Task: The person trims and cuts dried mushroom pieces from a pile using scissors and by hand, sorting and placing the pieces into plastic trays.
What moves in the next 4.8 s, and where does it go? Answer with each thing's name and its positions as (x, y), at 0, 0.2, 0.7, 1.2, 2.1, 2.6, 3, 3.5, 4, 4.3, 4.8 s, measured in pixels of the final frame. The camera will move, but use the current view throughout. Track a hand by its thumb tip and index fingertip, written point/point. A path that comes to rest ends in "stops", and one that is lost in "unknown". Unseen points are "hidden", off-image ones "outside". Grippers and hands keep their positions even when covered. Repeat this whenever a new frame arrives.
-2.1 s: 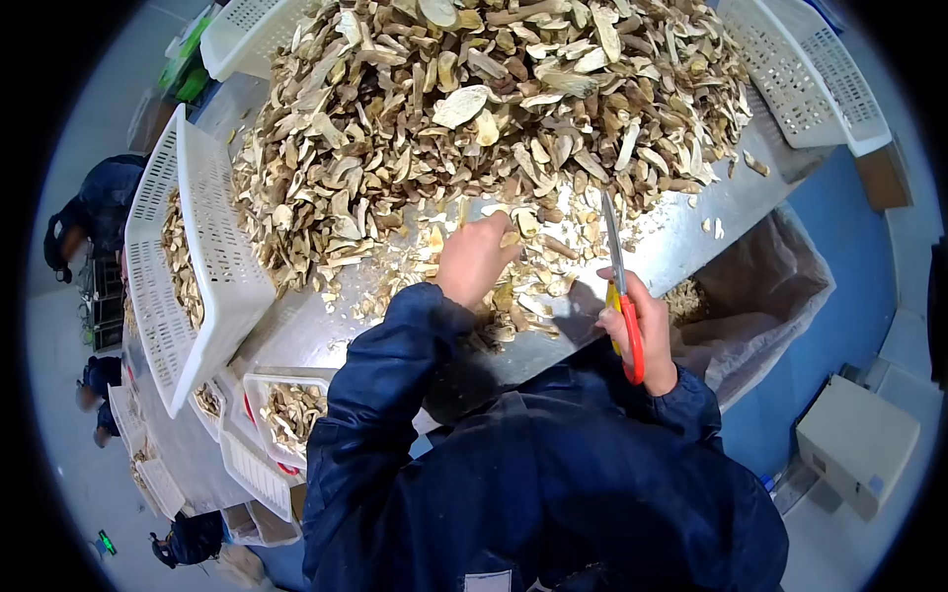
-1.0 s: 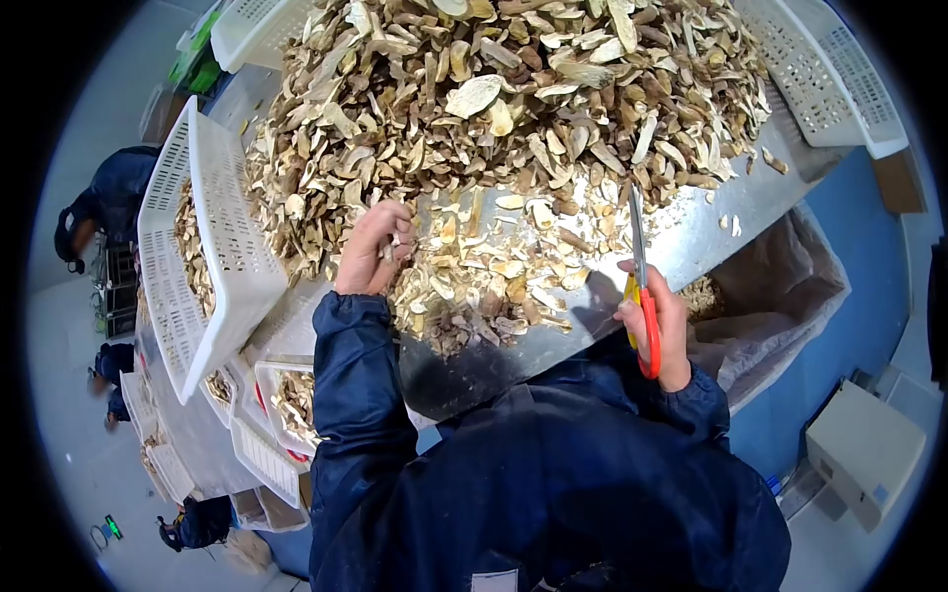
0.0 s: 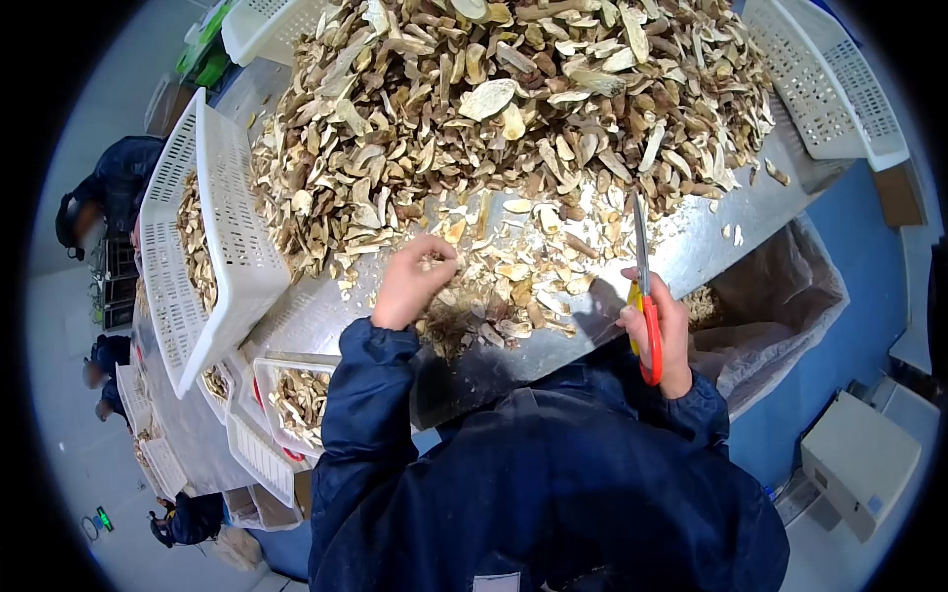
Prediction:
red and yellow handled scissors: (646, 296) (639, 294) (647, 295) (650, 373) (628, 283) (597, 315) (643, 297) (655, 292) (610, 316) (565, 331) (549, 342)
handful of dried mushroom bits: (431, 263) (407, 263) hidden hidden hidden hidden hidden hidden (502, 242) (462, 284) (453, 308)
left hand: (450, 261)/(450, 259) (412, 241)/(423, 232) (485, 210)/(476, 210) (487, 243)/(493, 239) (556, 316)/(566, 296) (493, 304)/(496, 290) (517, 219)/(521, 200) (539, 211)/(531, 197) (495, 229)/(510, 209) (455, 279)/(462, 260) (469, 316)/(464, 305)
right hand: (621, 307)/(628, 273) (612, 308)/(625, 275) (623, 313)/(642, 279) (619, 315)/(638, 277) (599, 306)/(607, 265) (573, 341)/(589, 290) (617, 319)/(637, 281) (631, 312)/(648, 272) (593, 346)/(610, 289) (543, 373)/(562, 294) (533, 375)/(543, 311)

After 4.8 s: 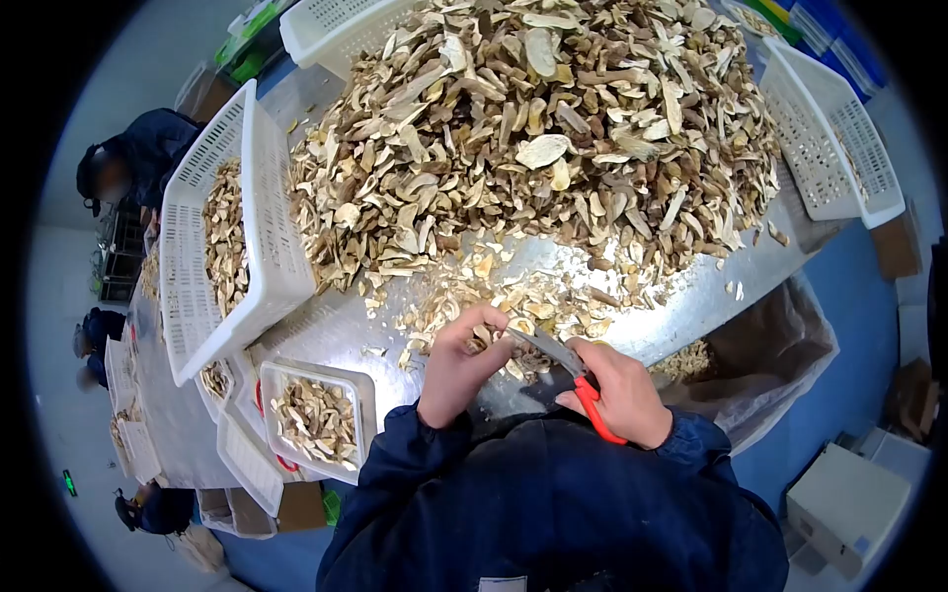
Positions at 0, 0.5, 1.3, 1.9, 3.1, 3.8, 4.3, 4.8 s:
red and yellow handled scissors: (576, 373) (576, 379) (593, 335) (677, 346) (625, 365) (655, 346) (693, 353) (660, 358)
small dried mushroom piece: hidden hidden hidden hidden hidden hidden (617, 267) (622, 291)
left hand: (509, 343)/(504, 333) (505, 350)/(505, 337) (305, 410)/(292, 402) (595, 308)/(602, 291) (576, 301)/(583, 291) (527, 313)/(530, 294) (620, 277)/(623, 262) (621, 293)/(628, 298)
right hand: (559, 402)/(574, 345) (560, 413)/(568, 349) (569, 352)/(574, 316) (661, 357)/(664, 334) (601, 389)/(623, 339) (636, 365)/(645, 339) (676, 366)/(684, 345) (639, 382)/(667, 335)

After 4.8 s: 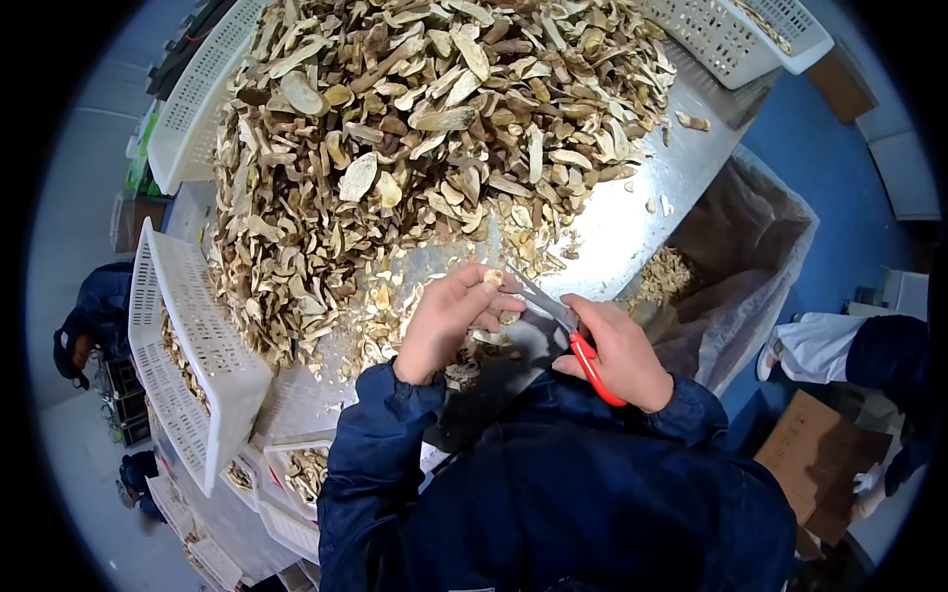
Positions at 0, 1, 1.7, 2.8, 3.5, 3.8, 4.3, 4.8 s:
red and yellow handled scissors: (572, 329) (603, 305) (619, 316) (610, 307) (604, 310) (585, 306) (485, 365) (459, 366)
small dried mushroom piece: (493, 278) (428, 316) hidden hidden hidden hidden hidden hidden
mushroom slice with curved cap: hidden hidden hidden hidden (451, 226) (414, 296) (375, 338) (329, 393)
left hand: (489, 284)/(508, 280) (426, 309)/(442, 319) (511, 273)/(507, 259) (471, 245)/(474, 258) (446, 239)/(440, 222) (401, 274)/(414, 274) (381, 330)/(388, 317) (327, 389)/(331, 380)
right hand: (557, 363)/(571, 300) (583, 320)/(606, 321) (606, 337)/(620, 324) (598, 330)/(611, 310) (588, 333)/(603, 309) (568, 335)/(582, 311) (480, 408)/(469, 345) (451, 394)/(449, 363)

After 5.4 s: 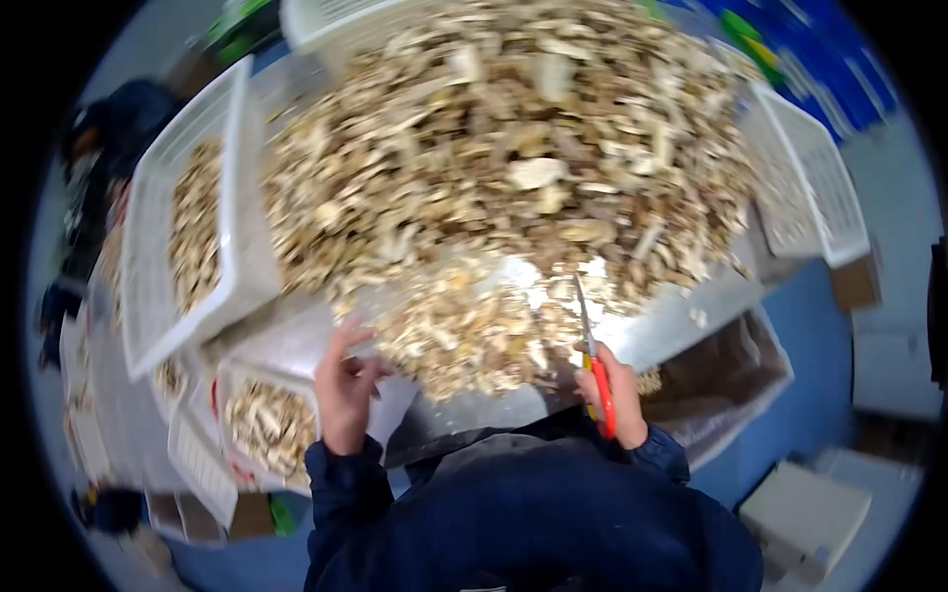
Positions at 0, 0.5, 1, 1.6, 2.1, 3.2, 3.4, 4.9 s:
red and yellow handled scissors: (592, 357) (646, 371) (608, 375) (566, 389) (627, 377) (642, 377) (641, 376) (648, 373)
small pale mushroom slice: hidden (602, 264) (584, 296) (548, 336) hidden hidden hidden hidden
left hand: (375, 359)/(370, 332) (592, 296)/(599, 275) (570, 297)/(568, 291) (542, 338)/(542, 333) (573, 305)/(573, 292) (578, 293)/(579, 283) (578, 292)/(576, 281) (565, 283)/(548, 272)
right hand: (572, 373)/(580, 352) (629, 381)/(634, 366) (587, 406)/(610, 355) (551, 412)/(558, 387) (618, 390)/(608, 375) (633, 385)/(624, 369) (633, 385)/(623, 370) (638, 381)/(631, 362)

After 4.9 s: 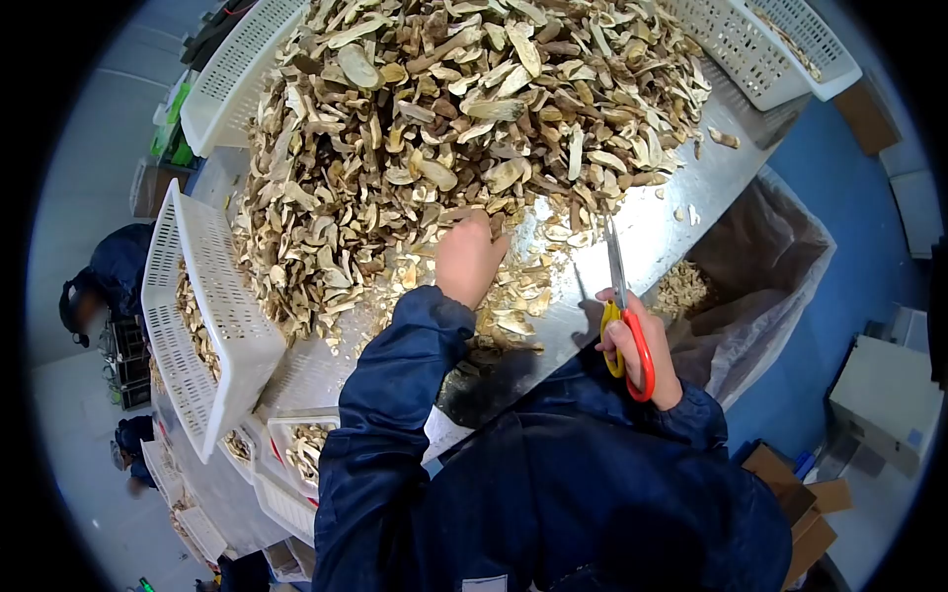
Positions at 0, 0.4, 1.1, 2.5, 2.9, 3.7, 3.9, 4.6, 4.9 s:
red and yellow handled scissors: (622, 306) (597, 306) (544, 346) (569, 335) (576, 330) (515, 362) (527, 338) (475, 312) (423, 307)
narrow white mushroom slice: hidden (477, 266) (493, 312) hidden hidden hidden hidden hidden hidden
broad white mushroom slice: hidden hidden hidden (451, 256) (483, 258) (479, 341) (437, 372) (451, 381) (446, 363)
left hand: (507, 237)/(487, 233) (467, 259)/(475, 270) (516, 322)/(504, 310) (462, 258)/(459, 254) (479, 261)/(478, 259) (472, 340)/(482, 331) (428, 362)/(457, 352) (433, 353)/(459, 352) (441, 335)/(456, 334)
right hand: (608, 322)/(601, 299) (585, 329)/(586, 304) (542, 377)/(558, 321) (563, 359)/(576, 306) (564, 359)/(579, 306) (532, 387)/(543, 348) (557, 347)/(581, 324) (544, 317)/(534, 280) (536, 231)/(549, 219)

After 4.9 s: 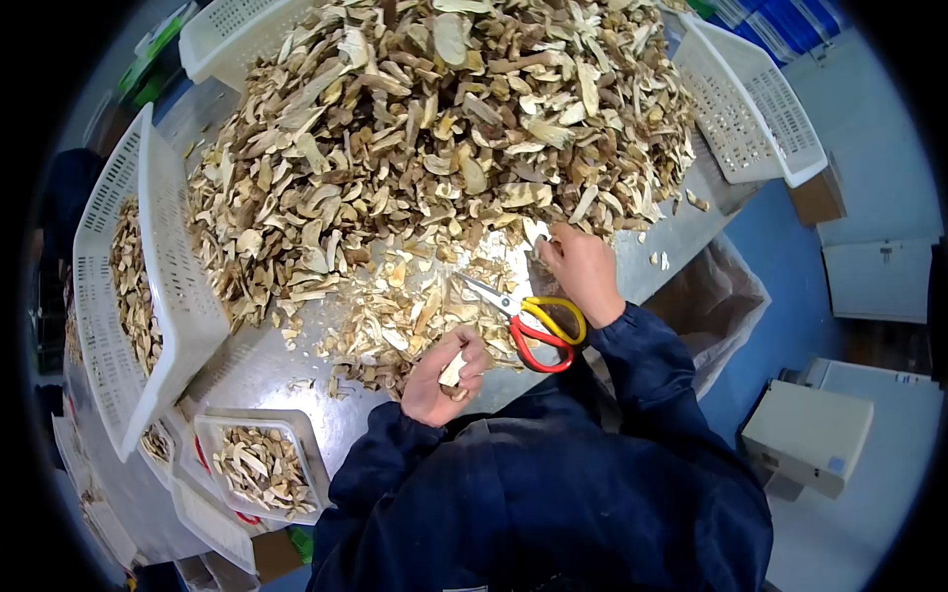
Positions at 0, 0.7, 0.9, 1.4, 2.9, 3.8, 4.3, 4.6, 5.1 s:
cream dried mushroom slice: (535, 232) (458, 315) (455, 317) (438, 327) (433, 335) hidden hidden hidden hidden
thin white mushroom piece: hidden hidden hidden hidden (492, 243) (435, 332) (425, 331) (486, 306) (461, 342)
left hand: (451, 339)/(467, 340) (445, 316)/(444, 307) (440, 317)/(438, 306) (423, 319)/(429, 302) (384, 323)/(405, 307) (425, 336)/(433, 321) (413, 331)/(416, 322) (397, 334)/(410, 325) (448, 351)/(463, 337)
right hand: (544, 252)/(556, 244) (478, 327)/(479, 314) (476, 328)/(474, 322) (462, 321)/(470, 322) (490, 254)/(485, 257) (455, 339)/(464, 335) (462, 315)/(467, 315) (499, 253)/(452, 265) (455, 311)/(433, 274)

